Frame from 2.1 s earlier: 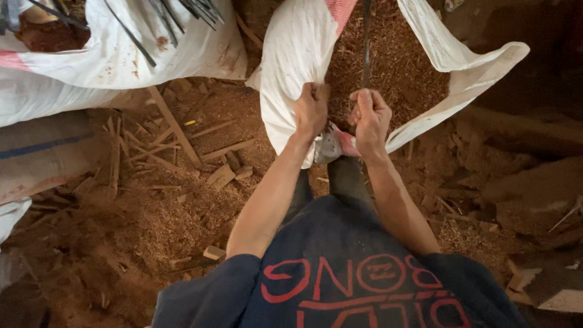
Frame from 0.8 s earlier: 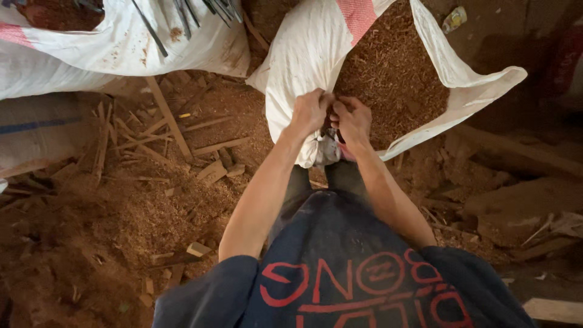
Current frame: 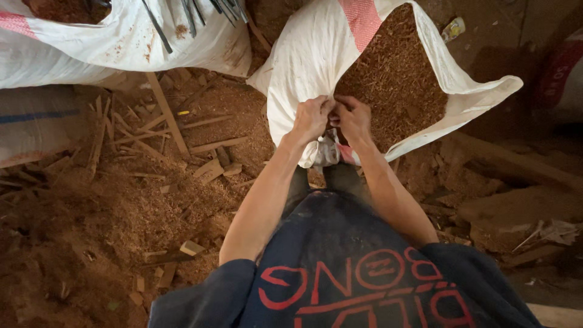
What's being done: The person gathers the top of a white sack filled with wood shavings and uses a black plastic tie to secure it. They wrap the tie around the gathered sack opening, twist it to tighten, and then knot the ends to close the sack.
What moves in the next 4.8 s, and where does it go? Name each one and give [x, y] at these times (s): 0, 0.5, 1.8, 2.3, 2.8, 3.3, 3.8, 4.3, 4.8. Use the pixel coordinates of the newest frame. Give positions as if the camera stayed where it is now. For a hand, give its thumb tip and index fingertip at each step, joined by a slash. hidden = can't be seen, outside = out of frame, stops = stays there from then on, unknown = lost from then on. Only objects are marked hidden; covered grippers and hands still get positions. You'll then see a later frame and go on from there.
black plastic tie: [333, 117] [334, 109] [355, 95] [330, 110] [331, 116] [324, 99] [327, 97] [326, 36] [361, 62]
left hand: [331, 100]/[330, 103] [333, 112]/[331, 99] [327, 92]/[327, 91] [328, 108]/[327, 98] [329, 95]/[318, 98] [322, 87]/[312, 83] [325, 96]/[318, 88] [330, 140]/[328, 108] [322, 129]/[327, 122]
right hand: [337, 102]/[332, 99] [341, 95]/[331, 97] [358, 102]/[356, 103] [336, 95]/[325, 96] [335, 91]/[327, 94] [349, 86]/[351, 78] [326, 105]/[327, 98] [325, 43]/[322, 56] [377, 13]/[377, 31]

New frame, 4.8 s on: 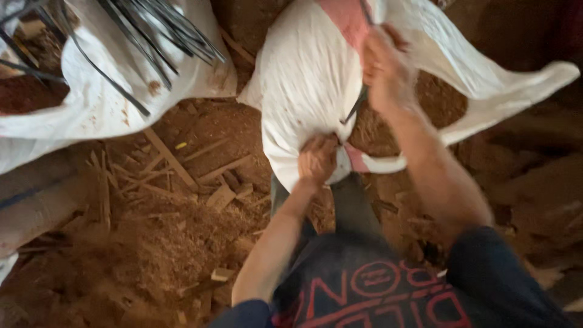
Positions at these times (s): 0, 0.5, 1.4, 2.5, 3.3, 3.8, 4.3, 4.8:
white sack of wood shavings with red stripe: [355, 87] [345, 91] [357, 83] [353, 76] [333, 79] [346, 75] [335, 71] [338, 74]
black plastic tie: [366, 87] [396, 153] [319, 93] [325, 97] [368, 94] [395, 141] [377, 158] [385, 139]
left hand: [334, 145]/[338, 138] [345, 138]/[332, 113] [317, 108]/[310, 105] [327, 104]/[323, 97] [324, 137]/[308, 113] [329, 128]/[322, 113] [361, 124]/[351, 115] [356, 134]/[339, 114]
right hand: [374, 31]/[378, 50] [403, 166]/[406, 178] [375, 99]/[393, 73] [365, 99]/[380, 78] [360, 110]/[353, 122] [396, 138]/[386, 146] [391, 153]/[379, 150] [376, 140]/[366, 138]

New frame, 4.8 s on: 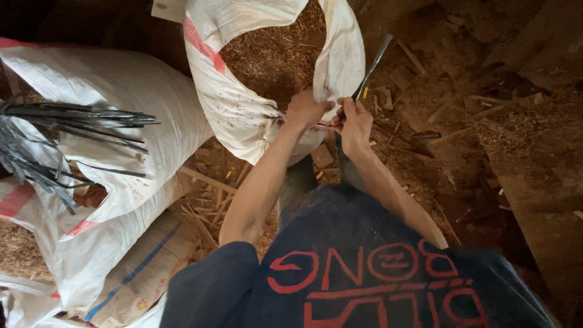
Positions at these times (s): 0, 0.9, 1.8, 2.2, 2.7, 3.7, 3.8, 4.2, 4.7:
black plastic tie: [359, 91] [356, 92] [347, 98] [357, 97] [301, 121] [356, 96] [360, 95] [293, 115] [339, 114]
left hand: [331, 104]/[311, 95] [338, 96]/[335, 113] [336, 100]/[337, 107] [347, 104]/[340, 108] [346, 109]/[345, 107] [328, 96]/[326, 95] [338, 101]/[332, 96] [340, 110]/[325, 97] [313, 85]/[308, 78]
right hand: [348, 100]/[339, 104] [345, 106]/[343, 110] [343, 105]/[339, 103] [348, 107]/[337, 107] [346, 109]/[338, 106] [341, 108]/[339, 103] [342, 110]/[339, 102] [344, 111]/[334, 107] [348, 106]/[342, 99]

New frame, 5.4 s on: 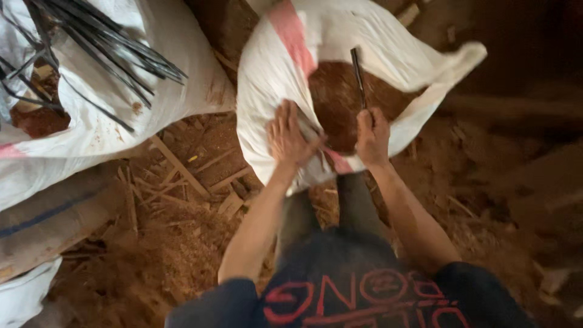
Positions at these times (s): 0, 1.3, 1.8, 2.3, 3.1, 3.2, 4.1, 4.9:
white sack of wood shavings with red stripe: [330, 93] [334, 81] [330, 86] [328, 84] [320, 92] [321, 93] [329, 81] [328, 83]
black plastic tie: [362, 96] [364, 64] [311, 72] [331, 76] [370, 83] [359, 88] [321, 82] [318, 79]
left hand: [323, 137]/[286, 102] [321, 80]/[302, 78] [305, 85]/[297, 81] [295, 82]/[294, 89] [302, 86]/[294, 88] [304, 86]/[297, 87] [312, 88]/[314, 89] [306, 97]/[310, 87]
right hand: [363, 106]/[361, 117] [372, 81]/[367, 93] [313, 86]/[318, 74] [311, 99]/[313, 92] [361, 95]/[352, 93] [355, 99]/[348, 94] [326, 94]/[321, 92] [322, 93]/[323, 88]

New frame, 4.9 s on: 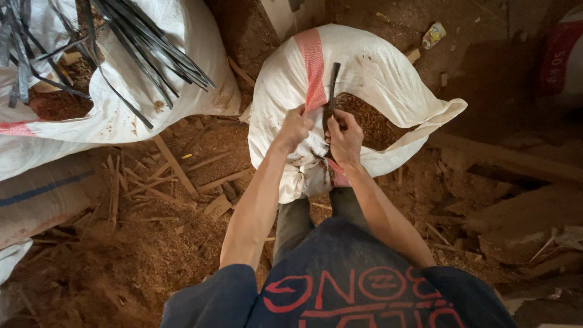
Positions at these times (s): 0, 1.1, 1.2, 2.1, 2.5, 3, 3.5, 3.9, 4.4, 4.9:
white sack of wood shavings with red stripe: [337, 109] [336, 109] [338, 114] [339, 110] [339, 107] [332, 107] [339, 104] [337, 97] [327, 100] [332, 96]
black plastic tie: [330, 105] [319, 119] [320, 123] [313, 119] [310, 109] [312, 97] [316, 63] [285, 44] [356, 71] [385, 110]
left hand: [314, 118]/[319, 109] [326, 127]/[326, 123] [328, 131]/[326, 123] [308, 117]/[308, 111] [307, 109]/[304, 109] [325, 99]/[323, 100] [339, 149]/[323, 99] [347, 150]/[328, 124] [340, 144]/[326, 117] [337, 138]/[320, 99]
right hand: [331, 119]/[332, 113] [332, 118]/[323, 117] [325, 123]/[320, 117] [326, 112]/[329, 118] [329, 107]/[326, 108] [325, 109]/[323, 103] [320, 70]/[319, 77] [268, 17]/[269, 29] [358, 67]/[364, 86] [393, 110]/[397, 128]

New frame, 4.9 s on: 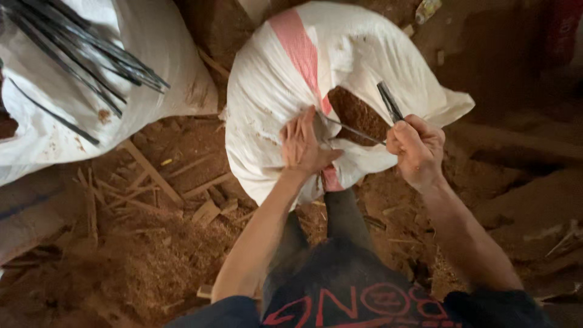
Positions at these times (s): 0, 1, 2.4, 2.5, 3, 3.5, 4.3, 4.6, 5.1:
white sack of wood shavings with red stripe: [328, 102] [319, 97] [324, 87] [321, 85] [321, 88] [329, 106] [329, 107] [338, 101] [320, 101]
black plastic tie: [394, 123] [282, 1] [310, 56] [305, 53] [322, 43] [363, 125] [346, 121] [386, 129] [277, 68]
left hand: [337, 148]/[314, 107] [332, 113]/[320, 102] [342, 139]/[320, 105] [343, 140]/[323, 111] [337, 124]/[329, 116] [335, 140]/[321, 131] [349, 54]/[355, 43] [344, 82]/[338, 63] [299, 70]/[292, 78]
right hand: [403, 123]/[408, 143] outside/[301, 14] [316, 64]/[318, 80] [312, 61]/[314, 76] [329, 56]/[341, 69] [365, 138]/[370, 151] [367, 83]/[354, 94] [391, 114]/[380, 136] [339, 92]/[344, 84]

